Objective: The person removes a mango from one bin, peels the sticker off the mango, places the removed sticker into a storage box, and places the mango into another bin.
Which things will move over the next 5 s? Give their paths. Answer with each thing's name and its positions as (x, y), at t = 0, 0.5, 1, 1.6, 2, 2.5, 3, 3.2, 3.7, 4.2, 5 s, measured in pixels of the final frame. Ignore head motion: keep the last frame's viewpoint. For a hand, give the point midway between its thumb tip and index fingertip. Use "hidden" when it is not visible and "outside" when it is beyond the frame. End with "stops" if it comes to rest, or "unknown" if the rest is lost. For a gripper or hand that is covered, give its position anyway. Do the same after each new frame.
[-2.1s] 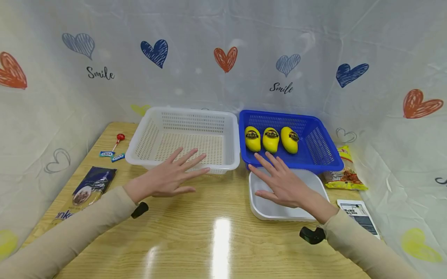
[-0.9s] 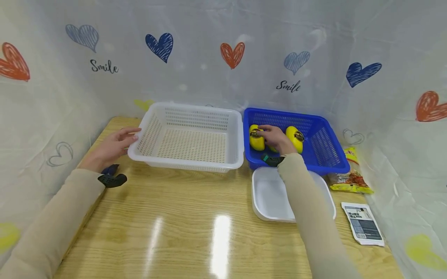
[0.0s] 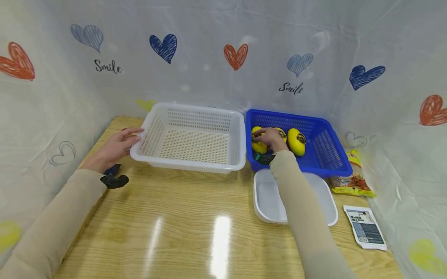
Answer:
yellow mango: (258, 140) (259, 140) (267, 127) (230, 194) (215, 210) (215, 202) (215, 202) (214, 202) (216, 203) stops
black and gold sticker: (256, 136) (256, 136) (264, 123) (226, 194) (210, 209) (212, 200) (213, 199) (210, 199) (213, 200) (217, 200) (267, 185)
left hand: (139, 133) (139, 133) (140, 135) (140, 135) (139, 135) (135, 124) (200, 191) (210, 198) (215, 201) stops
right hand: (254, 138) (254, 137) (264, 126) (229, 195) (210, 212) (213, 203) (219, 193) (216, 195) (217, 199) (217, 199) (268, 184)

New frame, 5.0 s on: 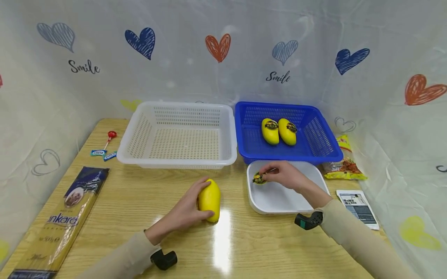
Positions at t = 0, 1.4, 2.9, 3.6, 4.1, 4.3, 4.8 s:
yellow mango: (210, 201) (209, 201) (210, 207) (211, 205) (195, 144) (190, 143) (181, 150)
left hand: (210, 198) (210, 198) (194, 192) (122, 145) stops
right hand: (260, 177) (259, 184) (205, 206) (205, 203) (191, 137) (184, 137) (174, 147)

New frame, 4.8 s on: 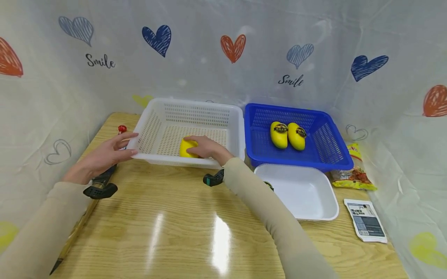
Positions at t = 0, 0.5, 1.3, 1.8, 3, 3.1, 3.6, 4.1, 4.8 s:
yellow mango: (279, 135) (279, 135) (279, 135) (277, 135) (276, 135) (277, 134) (270, 138) (241, 200) (216, 198)
black and gold sticker: (281, 129) (281, 129) (281, 128) (278, 129) (274, 128) (275, 127) (268, 131) (235, 195) (213, 192)
right hand: (183, 145) (208, 141) (280, 126) (278, 128) (272, 129) (273, 128) (267, 134) (236, 198) (213, 195)

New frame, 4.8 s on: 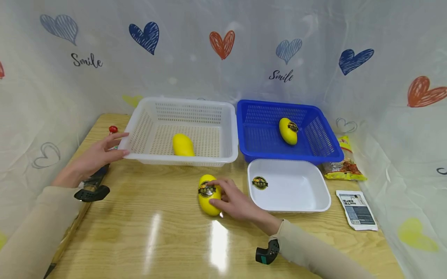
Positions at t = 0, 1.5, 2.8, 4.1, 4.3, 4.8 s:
yellow mango: (210, 195) (213, 197) (213, 199) (214, 199) (215, 199) (217, 201)
black and gold sticker: (207, 189) (214, 191) (280, 185) stops
left hand: (125, 142) (214, 194) stops
right hand: (207, 193) (218, 190) (278, 183) (265, 184) (245, 191) (215, 196)

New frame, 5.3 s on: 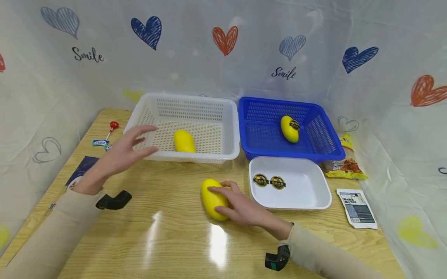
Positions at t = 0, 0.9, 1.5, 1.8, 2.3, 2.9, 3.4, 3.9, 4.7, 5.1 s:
yellow mango: (215, 200) (206, 141) (195, 141) stops
yellow mango: (290, 129) (290, 129) (290, 129) (290, 129) (290, 129) (289, 129) (283, 130) (280, 129) (284, 128) (268, 145)
black and gold sticker: (295, 125) (295, 125) (295, 125) (295, 125) (295, 125) (293, 124) (281, 125) (279, 124) (281, 122) (267, 142)
left hand: (155, 140) (129, 138) stops
right hand: (210, 198) (199, 135) (191, 139) (193, 138) (258, 130) (294, 123) (282, 127) (278, 127) (280, 125) (267, 145)

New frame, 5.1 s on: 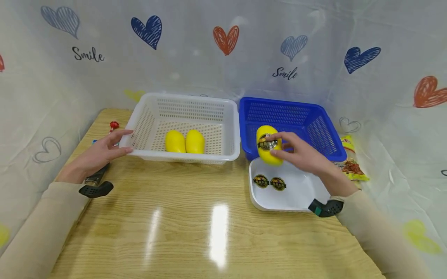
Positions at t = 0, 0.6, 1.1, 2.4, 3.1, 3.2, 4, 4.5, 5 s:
yellow mango: (269, 146) (224, 209) (214, 192) stops
black and gold sticker: (267, 143) (221, 207) (212, 187) (209, 186) (213, 190) (222, 185) (295, 182) stops
left hand: (129, 140) (129, 140) (129, 139) (209, 187) (215, 190) stops
right hand: (268, 146) (220, 211) (212, 193) (215, 188) (215, 186) (225, 181) (291, 180) (291, 183) (286, 180)

